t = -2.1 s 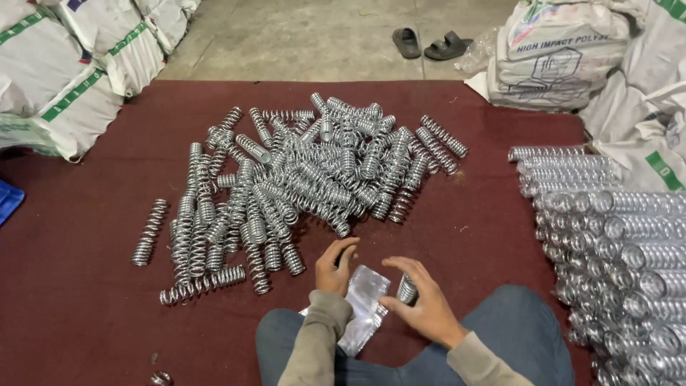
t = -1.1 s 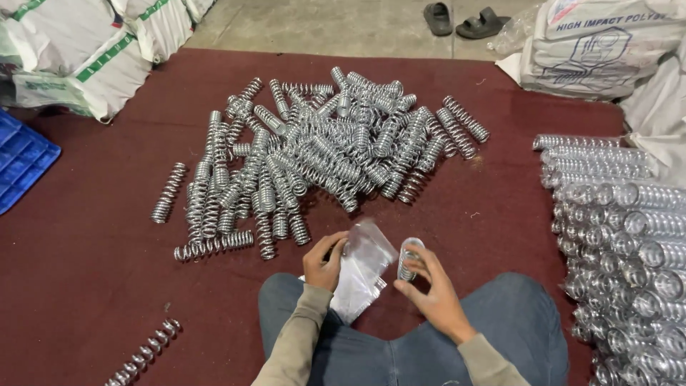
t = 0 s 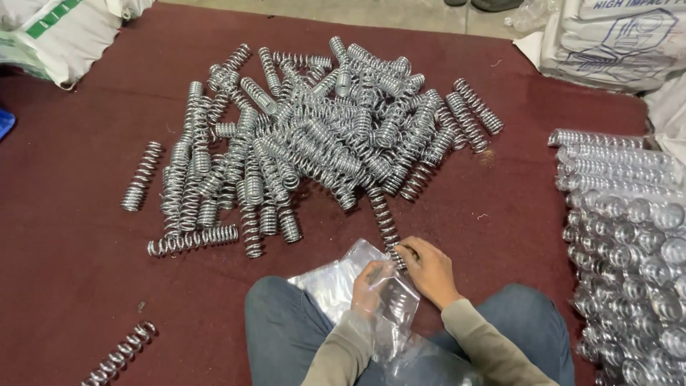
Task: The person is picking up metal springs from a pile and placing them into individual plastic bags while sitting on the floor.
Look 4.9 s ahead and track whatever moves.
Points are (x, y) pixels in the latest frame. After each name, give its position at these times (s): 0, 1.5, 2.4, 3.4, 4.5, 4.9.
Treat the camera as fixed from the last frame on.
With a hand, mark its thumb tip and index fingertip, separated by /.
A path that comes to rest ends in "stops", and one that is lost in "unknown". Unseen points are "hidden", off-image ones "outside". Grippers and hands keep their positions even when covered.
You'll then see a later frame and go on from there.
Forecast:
chrome coil spring: (386, 227) (408, 264) (408, 264) (409, 270) (413, 329) (537, 247)
clear plastic bag: (386, 298) (376, 345) (402, 307) (408, 279) (412, 333) (540, 249)
left hand: (393, 268)/(393, 268) (386, 312)/(396, 311) (405, 260)/(403, 263) (407, 289)/(402, 254) (444, 327)/(445, 312) (367, 307)/(338, 282)
right hand: (399, 248)/(399, 252) (400, 318)/(401, 319) (426, 275)/(425, 272) (407, 287)/(411, 262) (444, 320)/(422, 279) (550, 274)/(544, 237)

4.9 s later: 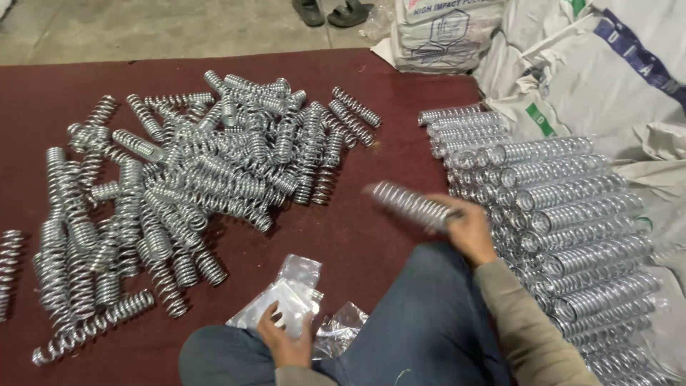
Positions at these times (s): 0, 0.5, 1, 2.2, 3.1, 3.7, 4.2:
chrome coil spring: (413, 206) (562, 140) (536, 145) stops
clear plastic bag: (413, 206) (561, 139) (536, 145) stops
chrome coil spring: (223, 205) (232, 201) (215, 209) (340, 275) stops
clear plastic bag: (341, 330) (341, 330) (341, 330) (326, 337) (367, 303) (350, 297) (341, 277)
left hand: (309, 315)/(274, 303) (260, 215)/(228, 212) (232, 211)/(219, 211) (323, 319)/(299, 305) (330, 270)/(332, 276) (331, 252)/(336, 264) (323, 277)/(325, 286)
right hand: (439, 226)/(425, 198) (525, 154)/(541, 139) (358, 250)/(354, 228) (318, 309)/(316, 304) (351, 264)/(352, 264) (354, 257)/(354, 266) (348, 275)/(346, 271)

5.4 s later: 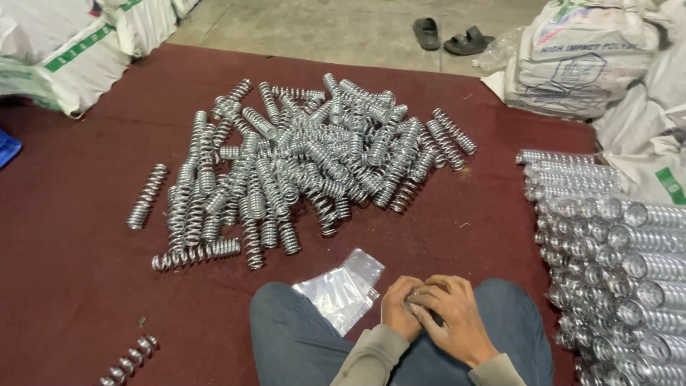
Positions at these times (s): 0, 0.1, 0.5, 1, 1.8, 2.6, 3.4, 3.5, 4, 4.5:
chrome coil spring: (420, 302) (425, 308) (439, 290) outside (644, 229) hidden hidden hidden hidden hidden
clear plastic bag: (420, 302) (421, 308) (439, 290) outside (644, 229) hidden hidden hidden hidden hidden
chrome coil spring: hidden hidden hidden (329, 192) (427, 260) (398, 274) stops
clear plastic bag: hidden hidden (334, 296) (334, 296) (334, 296) (344, 274) (385, 311) (393, 310) (390, 311) (397, 373)
left hand: (425, 301)/(426, 297) (441, 302)/(432, 302) (422, 313)/(403, 289) (348, 205)/(311, 192) (402, 266)/(396, 257) (318, 242)/(317, 241) (360, 324)/(362, 330) (381, 320)/(380, 323) (363, 317)/(363, 320) (428, 334)/(432, 334)
right hand: (414, 307)/(412, 302) (426, 306)/(429, 304) (472, 302)/(447, 285) (660, 251)/outside (422, 246)/(430, 232) (379, 287)/(401, 250) (417, 268)/(411, 276) (440, 258)/(418, 254) (434, 298)/(418, 292) (440, 326)/(431, 324)

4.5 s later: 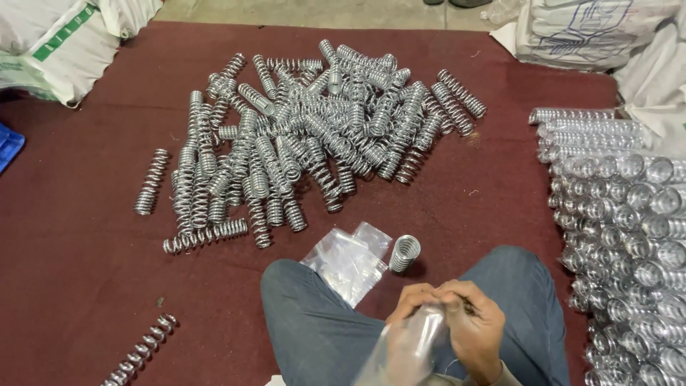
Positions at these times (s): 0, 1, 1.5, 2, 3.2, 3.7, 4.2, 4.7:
chrome coil spring: (404, 254) (405, 248) (407, 257) (402, 252) (401, 253) (404, 250) (396, 255) (397, 237)
clear plastic bag: (405, 343) (386, 251) (406, 261) (402, 248) (400, 251) (403, 247) (397, 257) (398, 236)
left hand: (434, 305)/(439, 305) (382, 247)/(392, 244) (380, 261)/(393, 262) (384, 266)/(392, 264) (382, 265)/(388, 271) (383, 261)/(387, 269) (376, 269)/(374, 268) (406, 272)/(389, 244)
right hand: (446, 297)/(438, 295) (416, 236)/(410, 243) (409, 244)/(403, 248) (414, 251)/(409, 252) (417, 262)/(411, 255) (415, 265)/(408, 248) (409, 262)/(405, 258) (398, 285)/(403, 250)

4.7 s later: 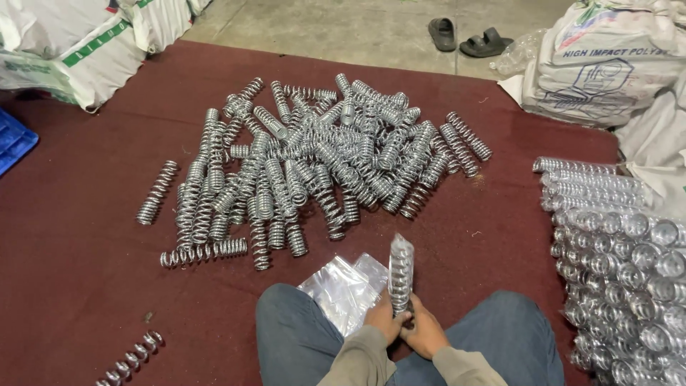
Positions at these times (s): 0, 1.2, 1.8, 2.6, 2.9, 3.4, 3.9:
chrome coil spring: (401, 277) (426, 330) outside hidden hidden hidden hidden
clear plastic bag: (401, 274) (424, 329) outside hidden hidden hidden hidden
chrome coil spring: hidden hidden hidden (379, 230) (439, 274) (426, 291) (427, 297)
clear plastic bag: (338, 292) (338, 292) (338, 292) (338, 292) (338, 292) (355, 295) (356, 257)
left hand: (408, 313)/(391, 281) (450, 338)/(446, 314) (341, 248)/(322, 230) (387, 237)/(380, 232) (339, 249)/(334, 252) (321, 276)/(320, 272) (358, 268)/(357, 259)
right hand: (398, 327)/(405, 290) (436, 322)/(425, 305) outside (404, 287)/(420, 253) (412, 281)/(423, 264) (403, 297)/(410, 286) (402, 302)/(424, 246)

